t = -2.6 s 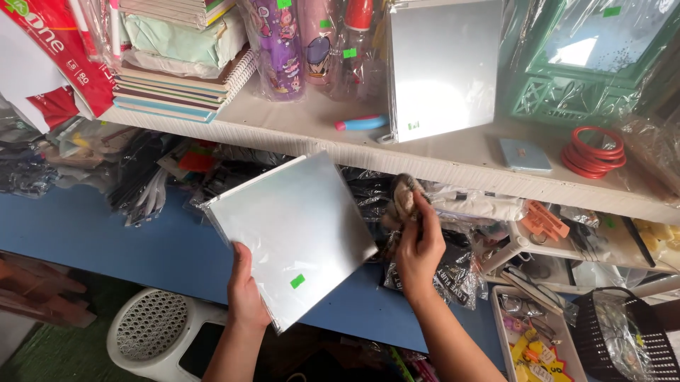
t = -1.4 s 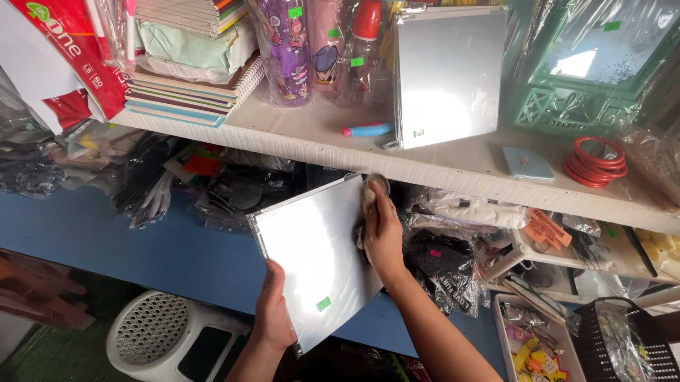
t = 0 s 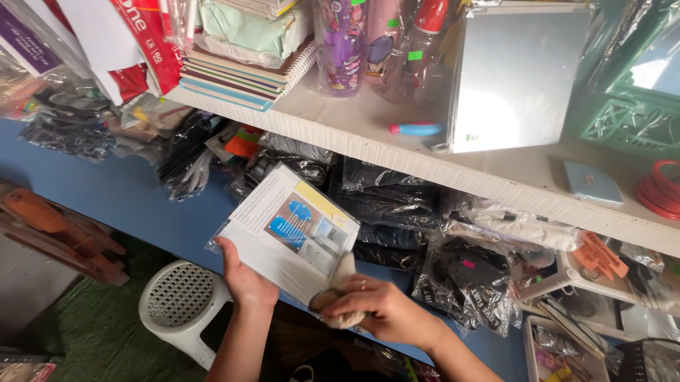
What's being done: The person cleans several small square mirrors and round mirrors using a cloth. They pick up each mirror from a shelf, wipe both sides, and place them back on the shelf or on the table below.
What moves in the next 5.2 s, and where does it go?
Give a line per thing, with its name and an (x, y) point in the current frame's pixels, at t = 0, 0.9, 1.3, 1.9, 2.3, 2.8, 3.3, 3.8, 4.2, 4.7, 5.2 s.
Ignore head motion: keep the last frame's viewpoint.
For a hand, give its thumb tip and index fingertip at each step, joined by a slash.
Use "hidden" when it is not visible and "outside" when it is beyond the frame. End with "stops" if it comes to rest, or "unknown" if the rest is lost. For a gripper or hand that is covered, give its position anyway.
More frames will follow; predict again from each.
beige cleaning cloth: (340, 297) (356, 199) (374, 210) (329, 265) (387, 268) (415, 231) (369, 246) (421, 213) (337, 213) (355, 204) (331, 247)
square mirror in plastic wrap: (287, 236) (290, 267) (288, 253) (284, 243) (329, 230) (329, 251) (339, 285) (293, 233) (314, 237) (283, 215) (279, 195)
left hand: (217, 240)/(245, 211) (226, 270)/(263, 235) (214, 262)/(258, 228) (211, 239)/(247, 210) (258, 234)/(253, 214) (282, 245)/(281, 269) (313, 287)/(326, 266) (222, 256)/(243, 259) (230, 259)/(279, 225) (186, 260)/(227, 210) (201, 253)/(222, 220)
right hand: (344, 327)/(328, 311) (350, 231)/(337, 200) (358, 225)/(350, 192) (318, 300)/(317, 282) (389, 240)/(392, 233) (413, 263)/(417, 228) (383, 227)/(379, 224) (445, 219)/(435, 195) (326, 230)/(328, 182) (346, 216)/(370, 187) (324, 255)/(346, 226)

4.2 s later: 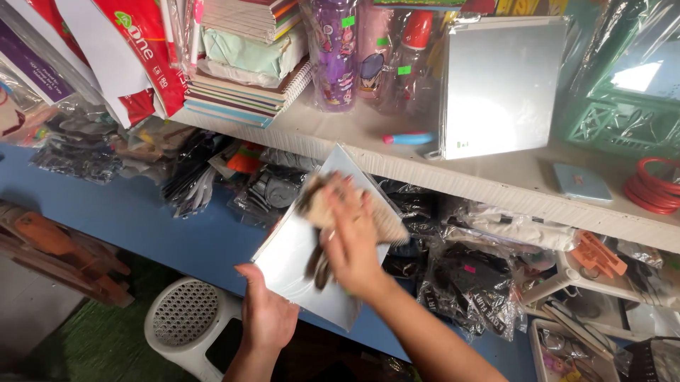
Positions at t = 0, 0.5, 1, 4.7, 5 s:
beige cleaning cloth: (338, 218) (355, 210) (334, 253) hidden (535, 243)
square mirror in plastic wrap: (317, 242) (276, 212) (274, 198) (315, 266) (315, 266)
square mirror in plastic wrap: (501, 88) (501, 88) (501, 88) (500, 101) (488, 106)
left hand: (237, 266)/(283, 233) (195, 267)/(233, 220) (209, 261)/(229, 231) (465, 73)/(459, 46) (422, 83)/(447, 78)
right hand: (328, 235)/(328, 188) (348, 222)/(369, 193) (327, 261)/(348, 232) unknown

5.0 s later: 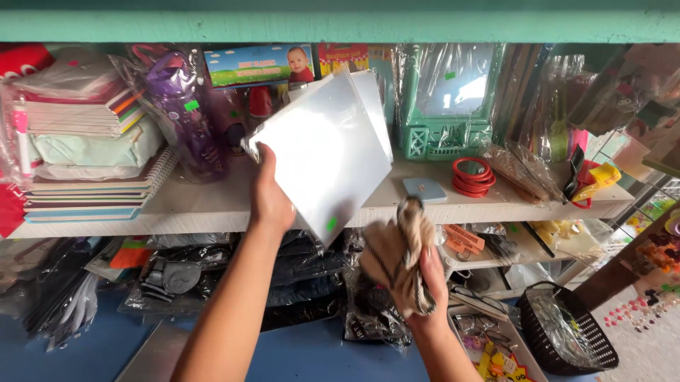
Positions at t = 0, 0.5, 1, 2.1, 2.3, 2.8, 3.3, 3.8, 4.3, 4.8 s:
beige cleaning cloth: (398, 253) (341, 158) (276, 228) (328, 273) (314, 291) (275, 359) (261, 268) (258, 371) (307, 328) (281, 310)
square mirror in plastic wrap: (319, 159) (292, 253) (273, 270) (247, 243) (256, 252) (248, 320) (270, 356) (239, 325) (269, 298) (251, 347)
left hand: (269, 149)/(294, 137) (222, 273)/(260, 214) (193, 290)/(238, 252) (133, 290)/(156, 254) (139, 302)/(172, 270) (192, 311)/(230, 293) (219, 344)/(257, 313) (172, 335)/(207, 309) (218, 348)/(213, 355) (209, 372)/(217, 363)
right hand: (424, 253)/(405, 221) (326, 173)/(336, 137) (277, 247)/(273, 203) (301, 288)/(338, 254) (322, 303)/(336, 271) (290, 380)/(276, 357) (271, 286)/(263, 254) outside/(257, 351) (313, 293)/(313, 285) (292, 305)/(292, 291)

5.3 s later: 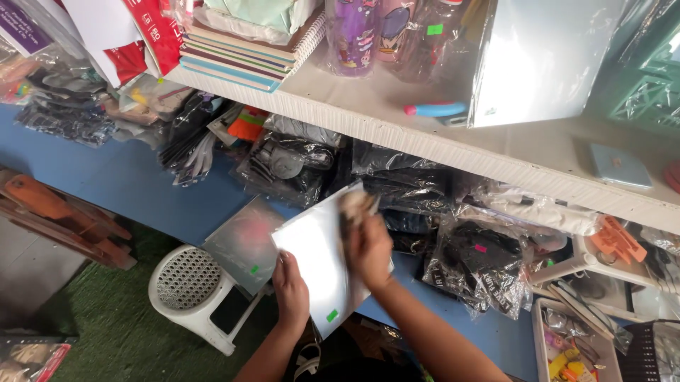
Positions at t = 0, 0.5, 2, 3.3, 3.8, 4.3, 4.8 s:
beige cleaning cloth: (356, 214) (394, 278) (411, 298) (461, 324) (441, 317) (415, 339) (422, 344)
square mirror in plastic wrap: (329, 260) (274, 254) (271, 253) (276, 242) (276, 242) (276, 242) (271, 255)
square mirror pack in plastic wrap: (540, 59) (540, 59) (540, 59) (563, 29) (544, 62) (361, 267) (370, 281)
left hand: (288, 253)/(298, 254) (219, 260)/(222, 258) (240, 261)/(214, 271) (516, 46)/(500, 36) (469, 64)/(461, 54) (320, 261)/(317, 261) (267, 286)/(245, 291)
right hand: (352, 229)/(357, 218) (393, 252)/(397, 241) (413, 280)/(418, 268) (477, 304)/(481, 296) (457, 293)/(454, 287) (424, 290)/(411, 288) (415, 298)/(409, 311)

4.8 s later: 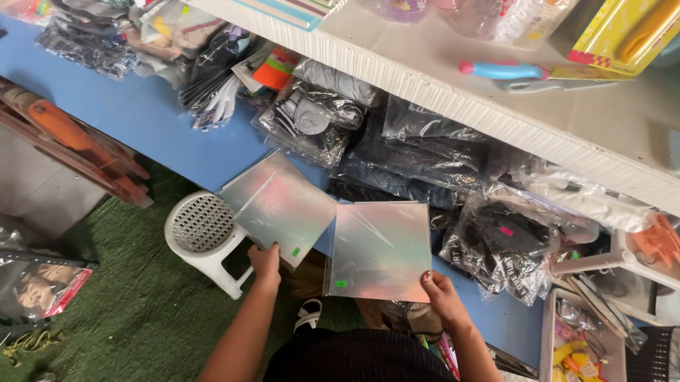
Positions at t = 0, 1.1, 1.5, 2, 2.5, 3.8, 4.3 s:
beige cleaning cloth: (423, 316) (424, 301) (483, 256) (505, 307) (507, 317) (507, 327) (499, 325)
square mirror in plastic wrap: (285, 212) (290, 172) (488, 53) outside outside outside outside
square mirror pack in plastic wrap: (380, 250) (382, 223) (458, 194) (559, 120) (624, 47) outside outside
left hand: (277, 241)/(256, 243) (247, 200)/(250, 200) (399, 112)/(393, 82) (507, 36)/(490, 7) outside (576, 24)/(560, 22) (593, 30)/(567, 2)
right hand: (422, 273)/(415, 284) (430, 263)/(421, 267) (543, 223)/(511, 225) (559, 293)/(522, 273) (562, 307)/(526, 284) (562, 316)/(526, 293) (550, 315)/(518, 293)

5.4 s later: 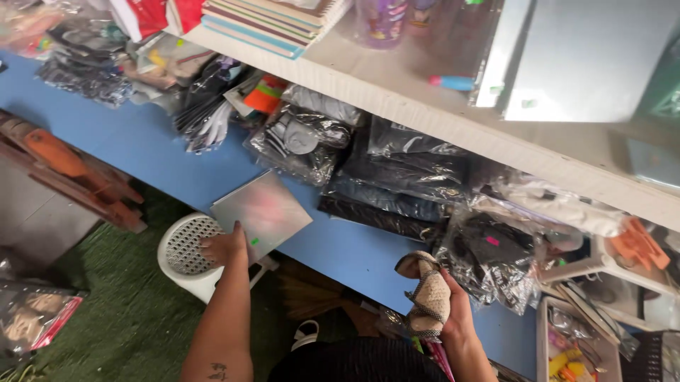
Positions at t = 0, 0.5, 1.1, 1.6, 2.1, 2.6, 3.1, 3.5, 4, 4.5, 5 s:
beige cleaning cloth: (426, 294) (398, 270) (353, 205) (394, 215) (399, 196) (454, 209) (440, 221) (436, 226) (404, 239) (505, 287) (430, 268)
square mirror in plastic wrap: (261, 215) (263, 220) (384, 227) (433, 240) (442, 223) (465, 189) (500, 191) (499, 188) (497, 184) (502, 198) (463, 226)
left hand: (239, 219)/(206, 234) (240, 223)/(240, 216) (312, 233)/(336, 214) (347, 222)/(371, 209) (340, 208)/(376, 199) (355, 181)/(392, 172) (369, 178)/(402, 163) (362, 175)/(399, 160) (365, 177)/(401, 172) (379, 179)/(404, 168) (388, 200)/(366, 168)
right hand: (444, 269)/(428, 266) (419, 245)/(394, 236) (324, 259)/(313, 219) (380, 222)/(378, 185) (385, 226)/(392, 189) (450, 242)/(453, 221) (453, 243)/(454, 233) (457, 257)/(460, 246) (418, 272)/(410, 259) (521, 245)/(540, 225) (426, 307)/(419, 288)

